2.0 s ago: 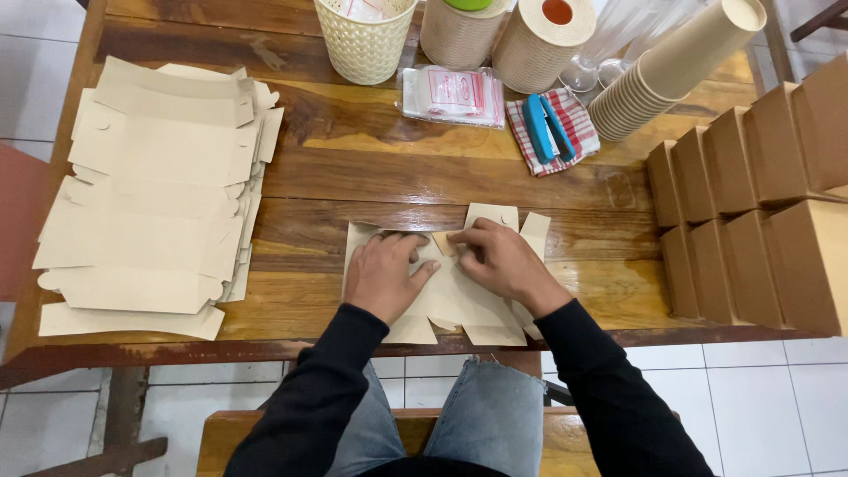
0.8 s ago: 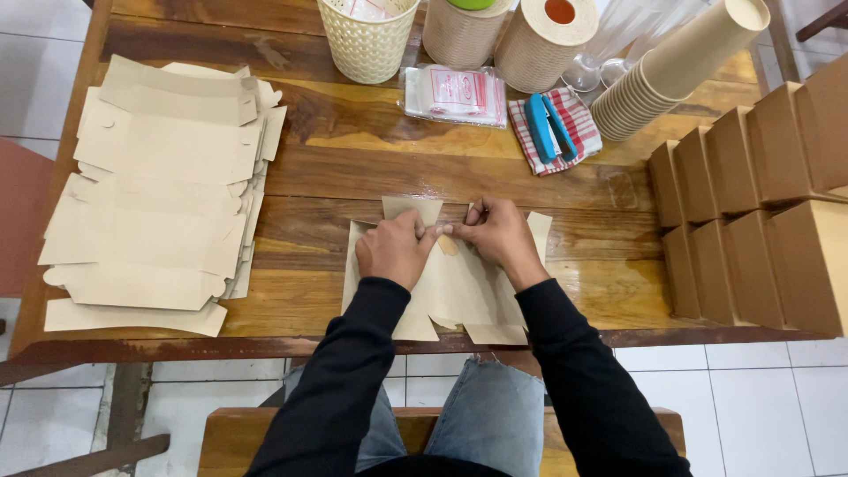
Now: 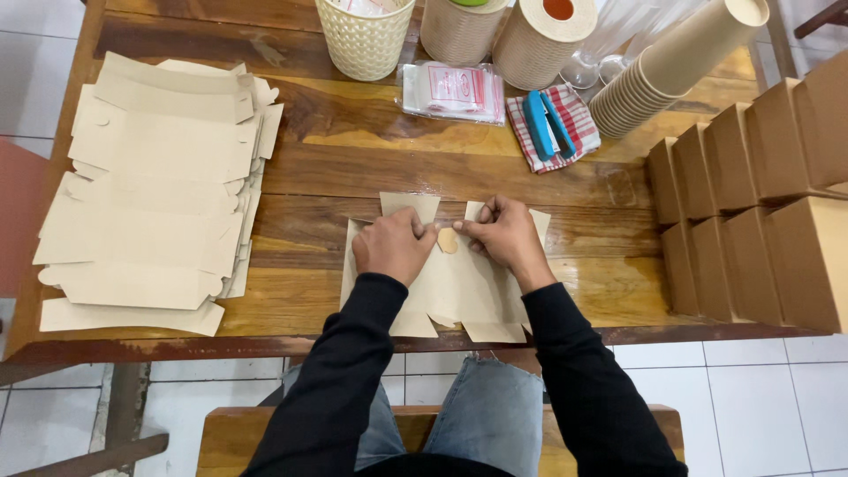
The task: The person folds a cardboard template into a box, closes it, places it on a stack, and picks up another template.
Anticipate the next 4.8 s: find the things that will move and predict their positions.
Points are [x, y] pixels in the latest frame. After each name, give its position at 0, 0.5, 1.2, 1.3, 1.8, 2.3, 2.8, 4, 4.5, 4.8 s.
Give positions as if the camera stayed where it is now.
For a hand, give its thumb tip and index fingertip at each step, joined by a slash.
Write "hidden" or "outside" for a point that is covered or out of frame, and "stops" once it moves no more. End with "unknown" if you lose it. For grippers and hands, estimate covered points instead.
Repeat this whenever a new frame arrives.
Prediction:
kraft cardboard box template: [445, 276] [445, 276] [445, 275] [445, 275] [445, 275] [436, 275] [417, 278] stops
left hand: [434, 230]/[417, 239] [434, 229]/[416, 237] [430, 253]/[401, 170] [431, 255]/[413, 194] [431, 253]/[426, 212] [422, 278]/[433, 264] [431, 284]/[435, 258] [449, 277]/[439, 246] [444, 226]/[436, 220] [451, 223]/[439, 215]
right hand: [459, 227]/[480, 222] [461, 227]/[482, 223] [464, 240]/[483, 225] [461, 232]/[483, 225] [467, 234]/[485, 226] [498, 268]/[501, 247] [479, 266]/[472, 206] [470, 252]/[469, 242] [465, 227]/[487, 230] [463, 228]/[489, 231]

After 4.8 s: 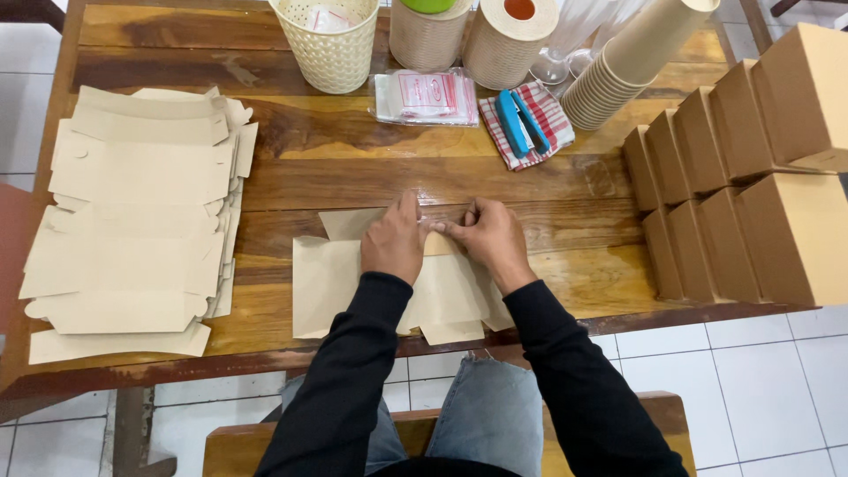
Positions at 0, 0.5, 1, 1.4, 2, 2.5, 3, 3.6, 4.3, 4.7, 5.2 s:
kraft cardboard box template: [400, 282] [399, 280] [400, 281] [399, 281] [399, 282] [399, 282] [388, 279] stops
left hand: [429, 226]/[415, 218] [418, 231]/[404, 223] [428, 226]/[414, 224] [421, 232]/[404, 229] [387, 245]/[399, 209] [387, 256]/[403, 221] [430, 287]/[436, 259] [468, 256]/[464, 240] [465, 228]/[448, 230] [465, 227]/[446, 226] [462, 235]/[444, 232]
right hand: [441, 230]/[467, 230] [460, 228]/[484, 227] [450, 223]/[473, 225] [463, 227]/[485, 226] [479, 241]/[490, 227] [463, 233]/[481, 231] [474, 252]/[490, 202] [478, 253]/[477, 248] [474, 233]/[488, 230] [485, 234]/[498, 230] [488, 233]/[502, 226]

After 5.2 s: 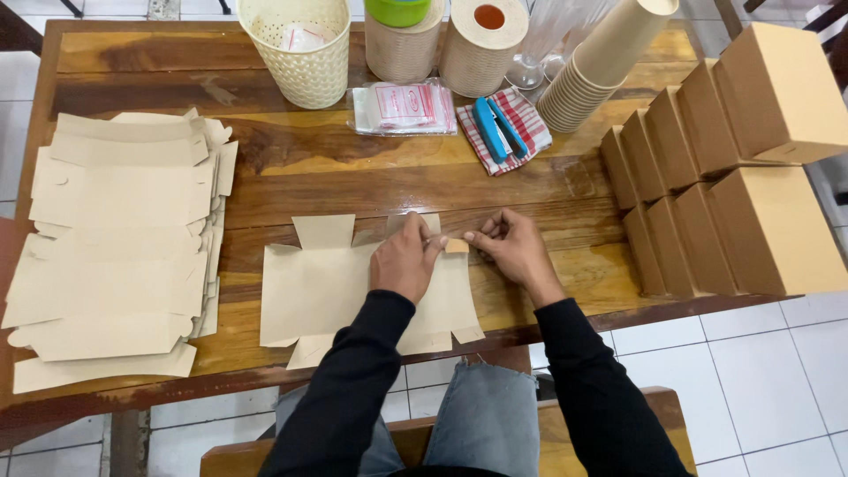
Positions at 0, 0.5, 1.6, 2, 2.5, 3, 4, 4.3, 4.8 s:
kraft cardboard box template: [368, 289] [372, 288] [409, 314] [408, 312] [408, 309] [413, 310] [419, 320] stops
left hand: [442, 243]/[424, 241] [374, 308]/[376, 282] [432, 365]/[409, 312] [424, 376]/[405, 315] [421, 357]/[403, 320] [471, 191]/[455, 186] [460, 247]/[442, 225] [459, 243]/[440, 222] [454, 238]/[435, 217]
right hand: [469, 239]/[483, 232] [466, 245]/[481, 232] [439, 287]/[409, 259] [419, 298]/[409, 260] [461, 234]/[470, 232] [466, 242]/[473, 230] [463, 236]/[472, 219] stops

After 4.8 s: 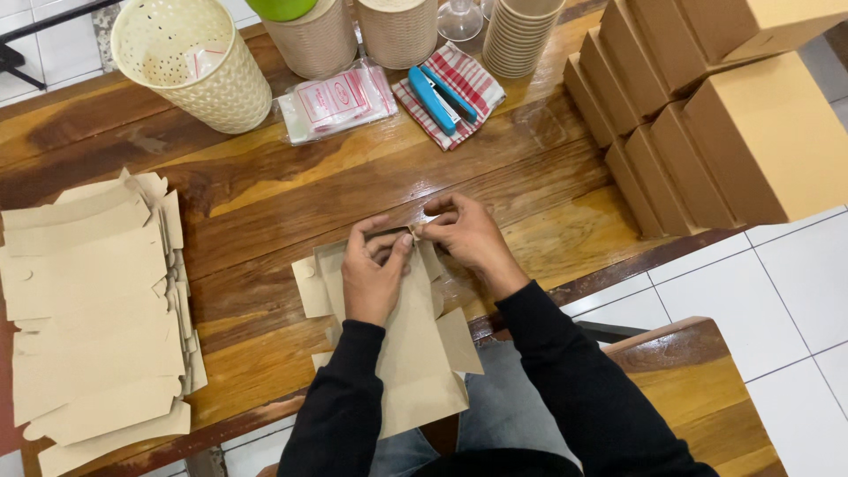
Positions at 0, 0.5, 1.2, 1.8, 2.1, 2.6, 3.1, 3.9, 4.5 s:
kraft cardboard box template: [395, 327] [395, 327] [393, 327] [393, 326] [391, 327] [396, 325] [377, 328] stops
left hand: [409, 236]/[387, 218] [409, 240]/[379, 208] [412, 242]/[369, 205] [408, 245]/[370, 207] [411, 258]/[366, 204] [363, 279]/[356, 248] [283, 275]/[262, 257] [286, 274]/[251, 246] [288, 275]/[250, 248]
right hand: [419, 232]/[427, 208] [422, 232]/[427, 209] [414, 234]/[420, 220] [413, 235]/[418, 221] [411, 241]/[413, 228] [416, 235]/[405, 212] [310, 258]/[318, 252] [315, 259]/[321, 250] [316, 259]/[324, 249]

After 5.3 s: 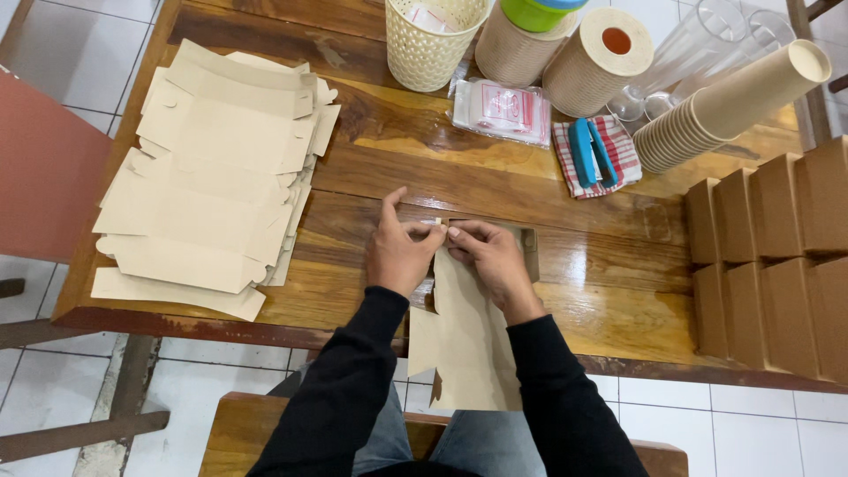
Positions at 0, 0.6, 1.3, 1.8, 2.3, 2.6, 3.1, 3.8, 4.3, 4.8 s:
kraft cardboard box template: [474, 313] [473, 312] [479, 314] [484, 312] [483, 306] [486, 303] [485, 304] [489, 306] [490, 303] [493, 291]
left hand: [439, 229]/[406, 191] [448, 229]/[440, 212] [450, 233]/[449, 212] [447, 223]/[457, 187] [444, 221]/[461, 171] [444, 219]/[460, 171] [452, 220]/[457, 170] [574, 371]/[538, 334] [530, 342]/[519, 298] [520, 327]/[503, 274]
right hand: [447, 231]/[447, 224] [443, 229]/[449, 221] [465, 238]/[461, 227] [536, 243]/[538, 228] [540, 232]/[544, 221] [546, 231]/[548, 214] [535, 234]/[549, 212] [534, 295]/[538, 282] [536, 289]/[540, 277] [537, 306]/[541, 292]

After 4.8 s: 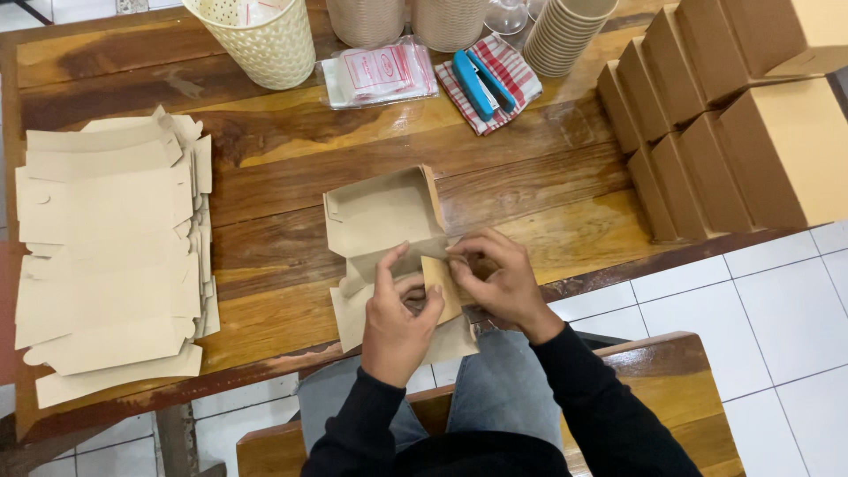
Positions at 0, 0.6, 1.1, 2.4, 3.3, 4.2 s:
kraft cardboard box template: [398, 265] [373, 271] [376, 270] [376, 267] [380, 255] [399, 245]
left hand: [433, 291]/[404, 244] [411, 302]/[366, 259] [404, 298]/[365, 262] [422, 304]/[366, 250] [423, 306]/[393, 242] [357, 265]/[319, 228]
right hand: [450, 262]/[446, 248] [423, 288]/[422, 281] [422, 288]/[417, 277] [431, 289]/[439, 274] [431, 288]/[444, 282] [455, 227]/[459, 217]

